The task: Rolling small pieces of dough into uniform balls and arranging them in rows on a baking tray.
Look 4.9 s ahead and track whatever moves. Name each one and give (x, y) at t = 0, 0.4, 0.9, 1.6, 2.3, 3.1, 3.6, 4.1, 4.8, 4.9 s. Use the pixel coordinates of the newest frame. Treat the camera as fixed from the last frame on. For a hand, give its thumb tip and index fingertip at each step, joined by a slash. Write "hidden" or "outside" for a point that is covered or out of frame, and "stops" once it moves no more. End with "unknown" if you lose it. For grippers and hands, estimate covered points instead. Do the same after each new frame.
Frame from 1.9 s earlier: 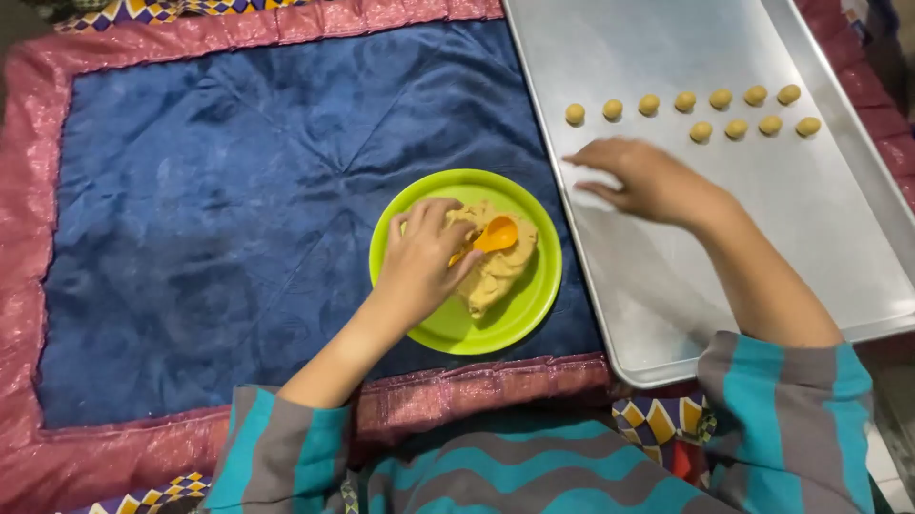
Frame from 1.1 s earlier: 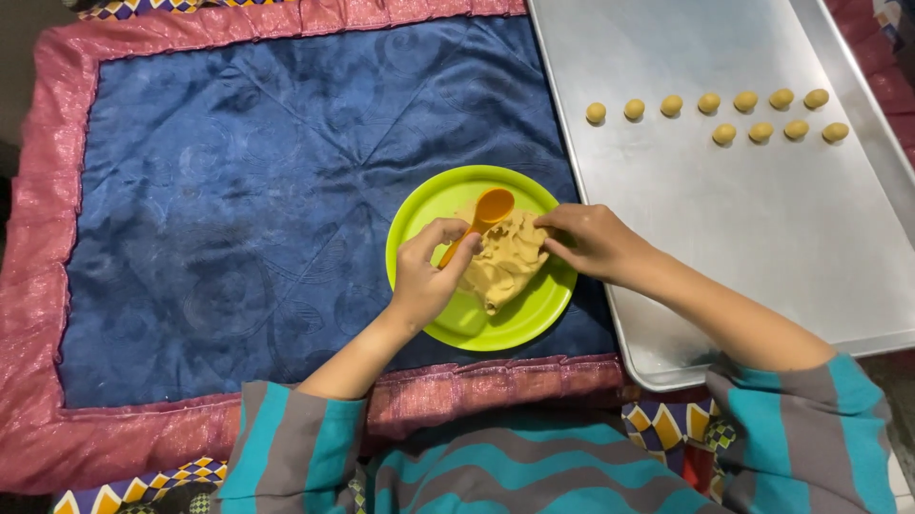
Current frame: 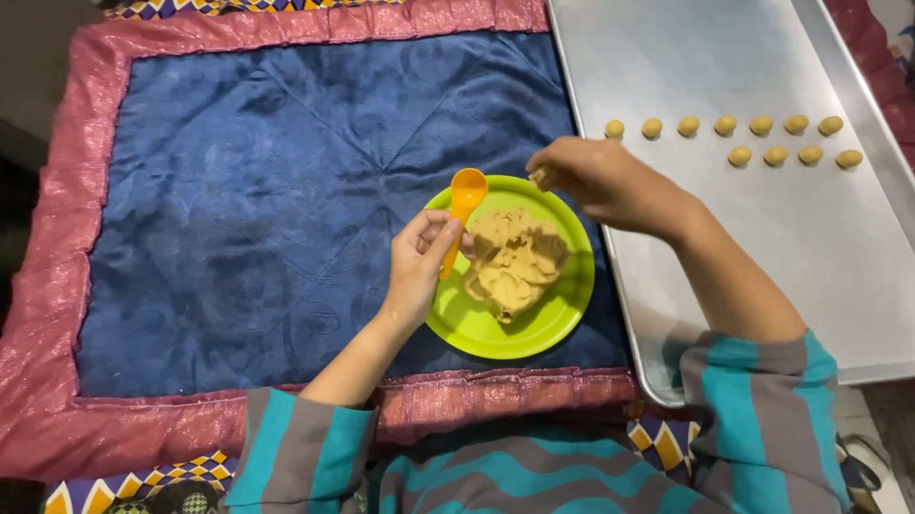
orange plastic measuring spoon: (460, 211) (460, 212) (457, 211) (464, 215) (474, 230) (480, 241) (481, 237) (485, 240) (473, 237) (473, 237)
small piece of yellow dough: (540, 176) (537, 180) (530, 197) (536, 184) (499, 210) (506, 218) (506, 217) (510, 220) (497, 211) (496, 211)
left hand: (456, 221)/(463, 221) (456, 224)/(462, 222) (454, 221)/(459, 220) (459, 226)/(464, 225) (474, 238)/(477, 233) (481, 246)/(481, 245) (482, 246)/(484, 247) (486, 248)/(487, 246) (475, 244)/(478, 238) (476, 244)/(479, 238)
right hand: (547, 179)/(531, 172) (557, 181)/(516, 161) (537, 191)/(513, 182) (540, 185)/(513, 173) (497, 224)/(485, 194) (509, 210)/(488, 207) (514, 207)/(490, 187) (506, 192)/(499, 192) (494, 215)/(485, 184) (495, 209)/(485, 187)

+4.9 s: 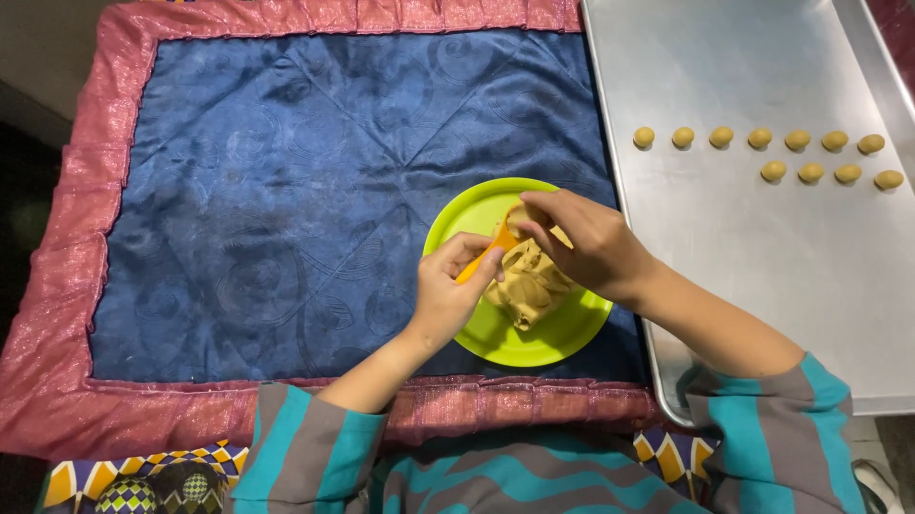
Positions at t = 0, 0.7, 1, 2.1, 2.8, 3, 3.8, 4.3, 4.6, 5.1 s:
orange plastic measuring spoon: (497, 244) (494, 236) (504, 250) (508, 240) (526, 260) (538, 260) (552, 287) stops
small piece of yellow dough: (522, 218) (514, 211) (531, 225) (577, 188) (546, 184) (600, 165) (533, 181) hidden hidden hidden
left hand: (498, 250)/(502, 244) (491, 245)/(496, 239) (507, 258)/(508, 253) (498, 250)/(505, 245) (516, 271)/(521, 264) (537, 269)/(534, 250) (596, 163)/(584, 90) (534, 154)/(616, 123) (558, 173)/(597, 158) (546, 158)/(625, 127)
right hand: (522, 217)/(513, 194) (568, 204)/(539, 171) (522, 246)/(512, 200) (573, 185)/(561, 178) (533, 221)/(525, 166) (570, 190)/(573, 120) (555, 188)/(589, 93) (531, 344)/(483, 228) (573, 252)/(564, 142) (555, 387)/(476, 277)

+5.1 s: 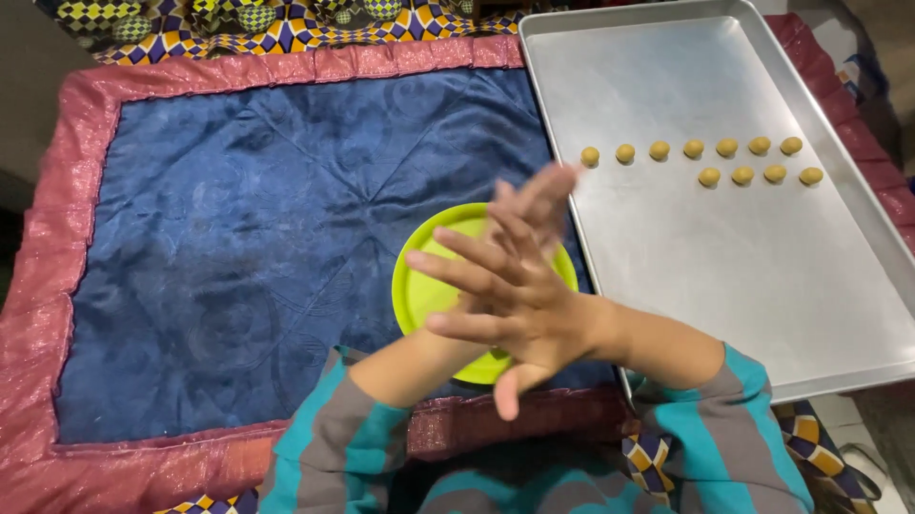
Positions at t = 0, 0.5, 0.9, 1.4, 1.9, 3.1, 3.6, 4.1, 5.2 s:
left hand: (483, 192)/(550, 160) (544, 286)/(581, 219) (563, 283)/(568, 204) (514, 220)/(561, 163) (551, 285)/(572, 181) (497, 210)/(546, 164) (475, 301)/(514, 226) (490, 203)/(555, 170) (536, 203)/(599, 192)
right hand: (507, 401)/(424, 305) (519, 336)/(453, 246) (516, 337)/(455, 241) (506, 369)/(441, 246) (512, 396)/(438, 296) (521, 372)/(447, 273) (508, 340)/(447, 240) (507, 388)/(427, 300) (509, 388)/(429, 292)

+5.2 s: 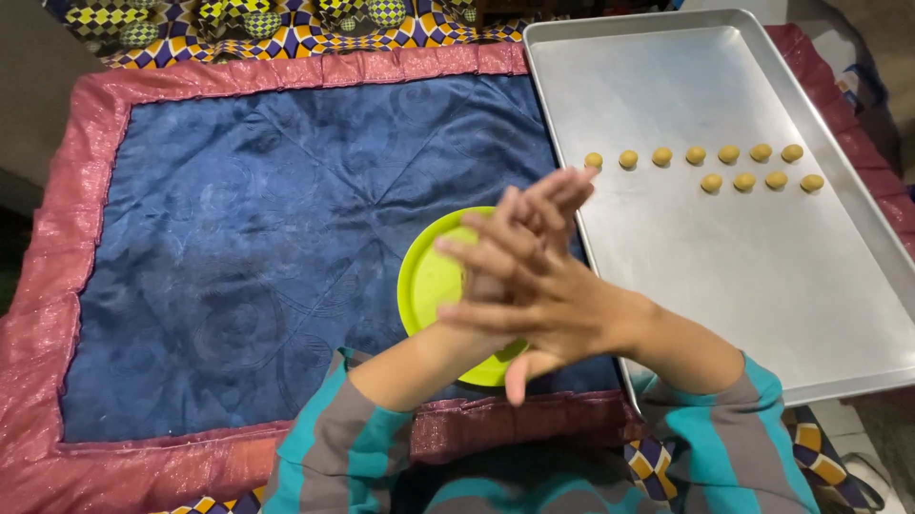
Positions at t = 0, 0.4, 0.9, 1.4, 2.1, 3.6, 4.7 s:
left hand: (544, 209)/(607, 199) (522, 207)/(585, 181) (562, 240)/(606, 207) (547, 226)/(568, 190) (549, 221)/(579, 159) (552, 245)/(569, 182) (544, 243)/(568, 161)
right hand: (516, 391)/(438, 295) (515, 390)/(438, 289) (531, 348)/(467, 238) (500, 303)/(486, 215) (542, 235)/(540, 196) (528, 225)/(526, 217) (534, 223)/(538, 219)

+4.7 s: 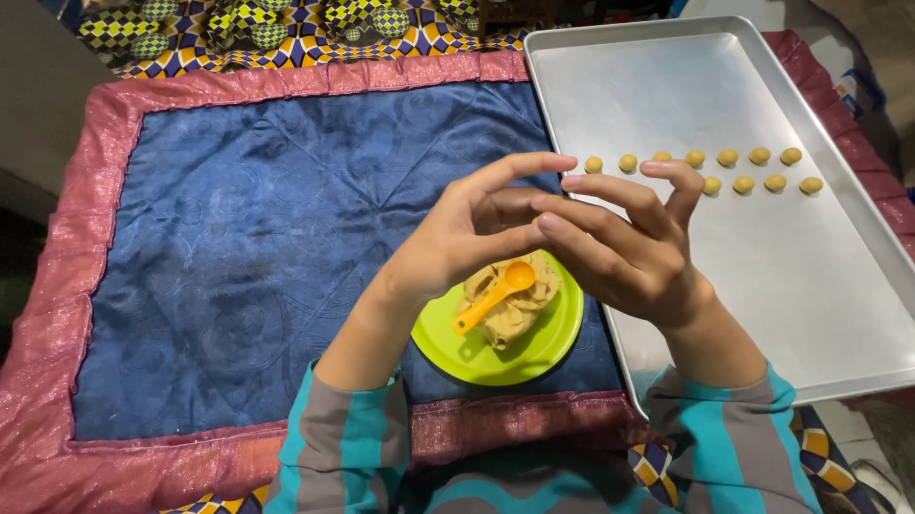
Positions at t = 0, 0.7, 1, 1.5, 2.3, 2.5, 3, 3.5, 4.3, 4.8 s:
left hand: (543, 243)/(566, 164) (544, 250)/(572, 178) (542, 249)/(563, 184) (540, 248)/(566, 188) (540, 246)/(564, 188) (544, 246)/(567, 187) (547, 239)/(569, 187) (540, 235)/(557, 185) (542, 225)/(575, 165) (544, 223)/(571, 178)

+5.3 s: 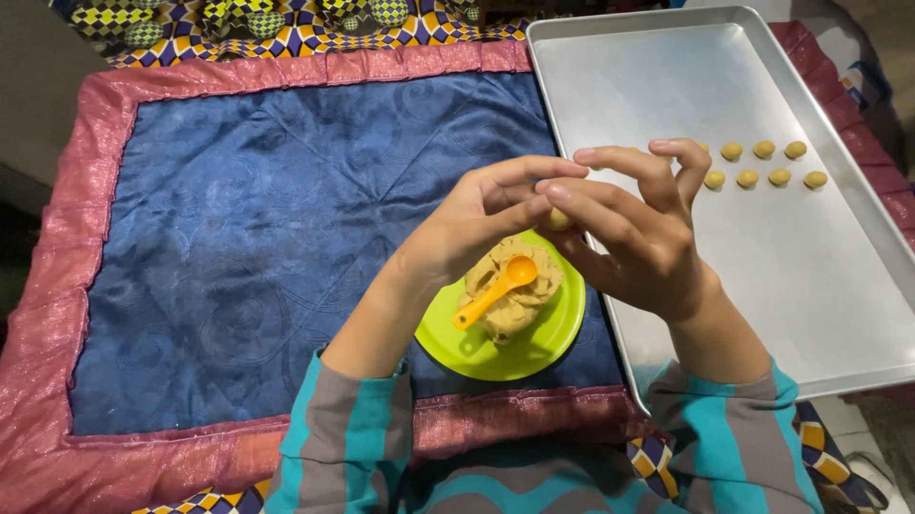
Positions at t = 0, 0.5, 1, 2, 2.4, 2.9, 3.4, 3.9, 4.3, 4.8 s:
small piece of yellow dough: (558, 218) (551, 210) (554, 210) (561, 213) (560, 219) (561, 220) (560, 227) (614, 186) (688, 176) (679, 185)
left hand: (546, 211)/(579, 171) (545, 216)/(572, 160) (551, 229)/(568, 154) (553, 235)/(575, 167) (552, 244)/(576, 169) (562, 250)/(575, 167) (560, 250)/(567, 159) (502, 174)/(558, 149) (516, 190)/(570, 173) (533, 198)/(579, 191)
right hand: (538, 215)/(547, 192) (550, 249)/(538, 180) (528, 219)/(541, 177) (528, 234)/(543, 174) (534, 213)/(542, 183) (530, 238)/(537, 176) (544, 246)/(538, 203) (604, 209)/(604, 172) (684, 183)/(686, 163) (672, 192)/(675, 184)

